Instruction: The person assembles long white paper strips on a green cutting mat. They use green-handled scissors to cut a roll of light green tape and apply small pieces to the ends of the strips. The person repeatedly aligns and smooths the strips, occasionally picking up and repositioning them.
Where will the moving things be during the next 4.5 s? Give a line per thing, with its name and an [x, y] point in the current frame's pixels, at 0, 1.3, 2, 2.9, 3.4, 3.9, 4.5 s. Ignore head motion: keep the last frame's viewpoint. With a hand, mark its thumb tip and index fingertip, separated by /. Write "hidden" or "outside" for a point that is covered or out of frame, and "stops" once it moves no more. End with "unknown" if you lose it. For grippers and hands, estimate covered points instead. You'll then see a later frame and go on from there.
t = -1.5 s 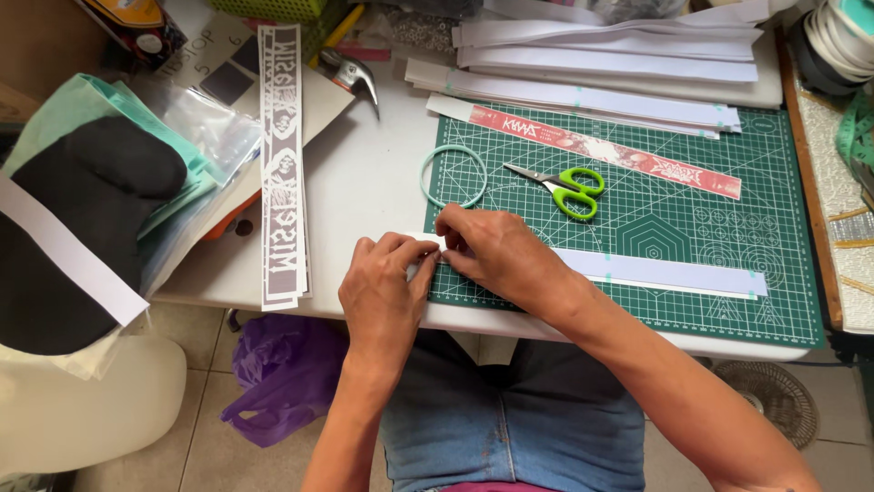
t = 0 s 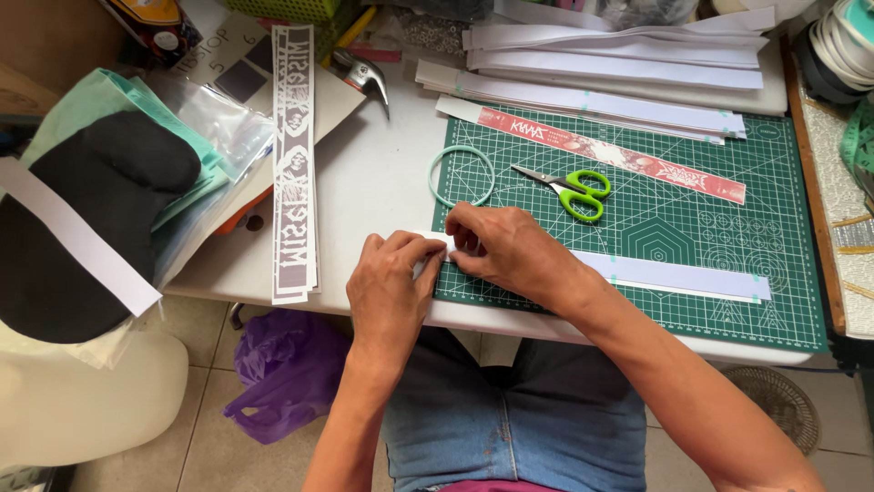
white paper strip with green tape: [595, 268] [596, 270] [593, 268] [666, 262] [661, 238] [612, 225] [571, 269]
left hand: [439, 254]/[439, 244] [430, 253]/[417, 241] [442, 264]/[421, 244] [551, 201]/[549, 195] [496, 153]/[487, 136] [462, 205]/[465, 195] [400, 244]/[418, 230]
right hand: [451, 252]/[454, 233] [584, 448]/[579, 431] [603, 454]/[604, 441] [693, 271]/[684, 229] [727, 276]/[713, 261] [755, 254]/[753, 249] [690, 319]/[690, 301]

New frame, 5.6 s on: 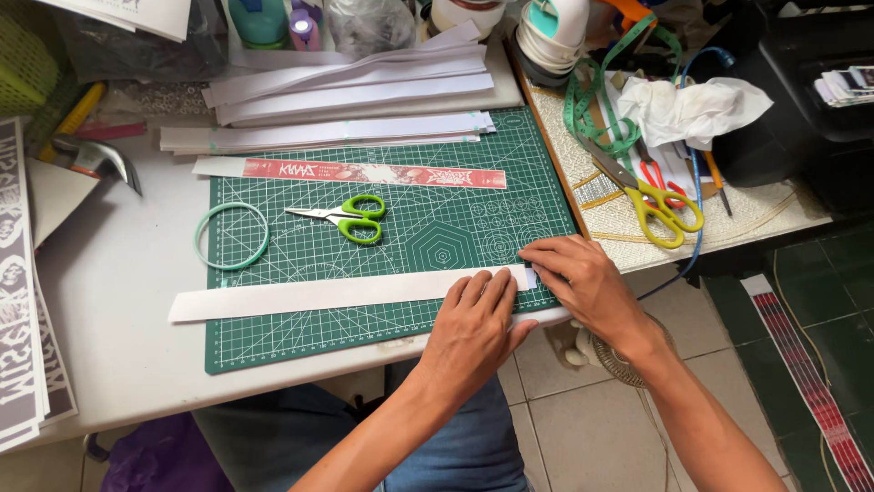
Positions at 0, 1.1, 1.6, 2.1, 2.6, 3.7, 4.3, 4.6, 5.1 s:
left hand: [530, 325]/[508, 279] [538, 339]/[506, 277] stops
right hand: [537, 271]/[525, 251] [534, 269]/[524, 259] [548, 298]/[518, 268] [556, 298]/[526, 258] [556, 318]/[536, 290] [523, 284]/[523, 275] [528, 269]/[528, 263] [539, 312]/[527, 289] [544, 313]/[527, 285]

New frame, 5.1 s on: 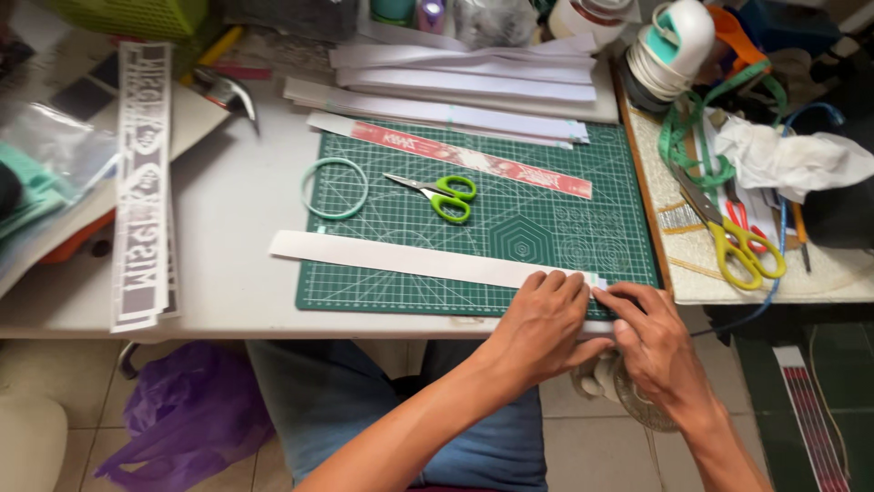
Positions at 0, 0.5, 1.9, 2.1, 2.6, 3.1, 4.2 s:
left hand: [601, 346]/[578, 293] [479, 312]/[463, 265] [487, 327]/[465, 268] [486, 327]/[461, 270] [486, 328]/[460, 273] [489, 342]/[458, 279] [490, 345]/[456, 275]
right hand: [619, 322]/[602, 293] [571, 276]/[565, 256] [484, 268]/[469, 242] [491, 276]/[462, 244] [508, 302]/[490, 278] [476, 303]/[473, 288] [470, 269]/[472, 255]

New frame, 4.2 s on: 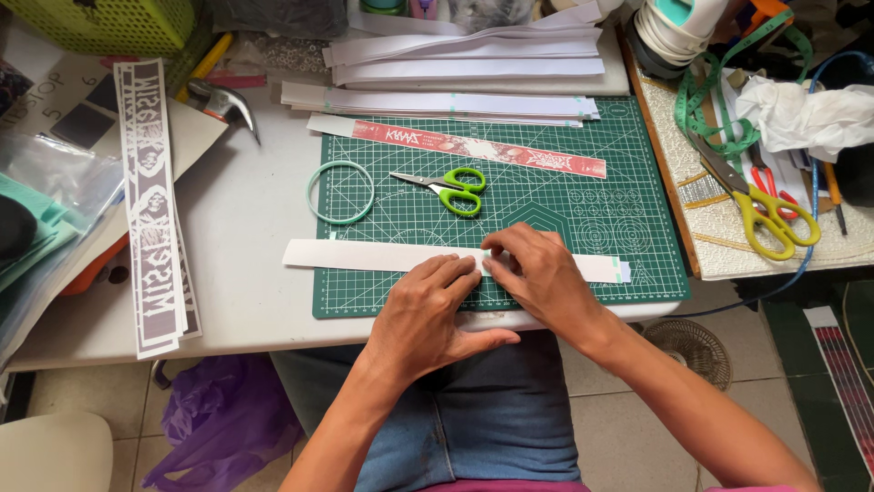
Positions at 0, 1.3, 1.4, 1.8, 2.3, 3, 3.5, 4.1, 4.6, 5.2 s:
white paper strip with green tape: [460, 260] [466, 264] [452, 263] [468, 268] [459, 267] [458, 266] [458, 269] [454, 268] [437, 275] [439, 273]
left hand: [513, 341]/[472, 272] [373, 313]/[326, 257] [369, 317]/[318, 260] [373, 326]/[318, 259] [374, 325]/[316, 259] [373, 323]/[317, 259] [368, 321]/[315, 262] [349, 330]/[293, 264] stops
right hand: [486, 264]/[487, 250] [488, 260]/[475, 238] [446, 262]/[432, 241] [350, 253]/[331, 237] [333, 254]/[322, 242] [343, 255]/[305, 224] [360, 251]/[318, 226] [357, 287]/[332, 262] [346, 302]/[314, 282] [310, 266]/[318, 253]

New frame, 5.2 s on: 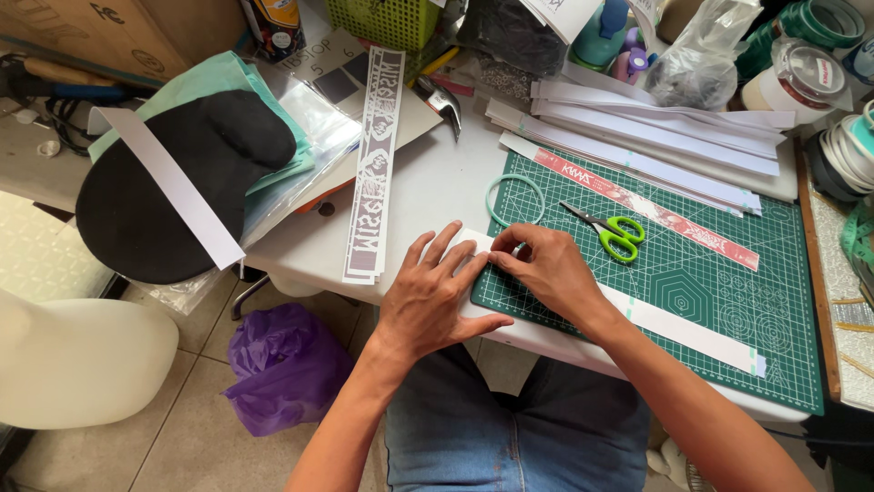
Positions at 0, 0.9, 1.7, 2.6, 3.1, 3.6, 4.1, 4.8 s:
white paper strip with green tape: [612, 301] [611, 298] [627, 302] [630, 303] [641, 310] [653, 338] [688, 344] [651, 313]
left hand: [509, 325]/[480, 253] [510, 334]/[479, 253] [510, 328]/[488, 261] [504, 326]/[501, 266] [535, 331]/[545, 267] [622, 362]/[639, 321] [621, 306]/[614, 284] [612, 352]/[619, 317]
right hand: [490, 256]/[495, 247] [499, 248]/[504, 232] [521, 280]/[503, 254] [799, 353]/[796, 325] [723, 412]/[760, 362] [782, 441]/[786, 416] [805, 396]/[803, 354] [722, 383]/[726, 355]

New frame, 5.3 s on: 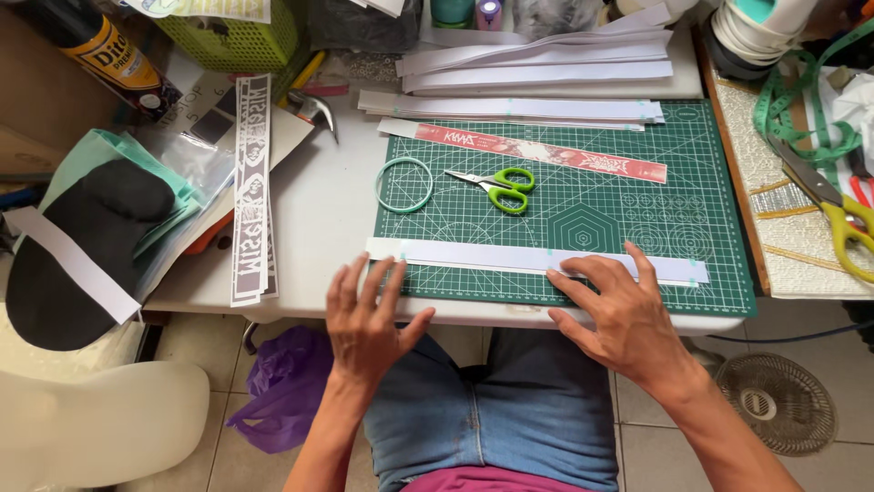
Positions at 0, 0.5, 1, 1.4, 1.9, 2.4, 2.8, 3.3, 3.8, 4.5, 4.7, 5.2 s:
white paper strip with green tape: [533, 260] [533, 260] [533, 262] [540, 266] [535, 241] [531, 151] [514, 90] [510, 95] [508, 101] stops
red printed paper strip: [522, 149] [522, 149] [522, 149] [522, 149] [522, 149] [522, 149] [522, 149] [522, 149] [523, 149] [527, 151] [529, 144] [522, 253]
left hand: [431, 303]/[399, 264] [418, 300]/[396, 263] [384, 258]/[366, 239] [375, 255]/[370, 244] [377, 187]/[369, 172] [368, 83]/[365, 72] [392, 31]/[387, 25] [390, 43]/[381, 37] [416, 113]/[412, 100] [392, 108]/[376, 104] [382, 96]/[374, 96] [379, 226]/[371, 202]
right hand: [554, 314]/[552, 273] [557, 312]/[555, 274] [678, 305]/[675, 274] [723, 270]/[716, 244] [597, 277]/[575, 248] [643, 178]/[623, 163] [605, 82]/[612, 70] [612, 88]/[630, 71] [628, 170]/[634, 149] [630, 168]/[631, 157] [640, 164]/[639, 149] [669, 258]/[663, 242]

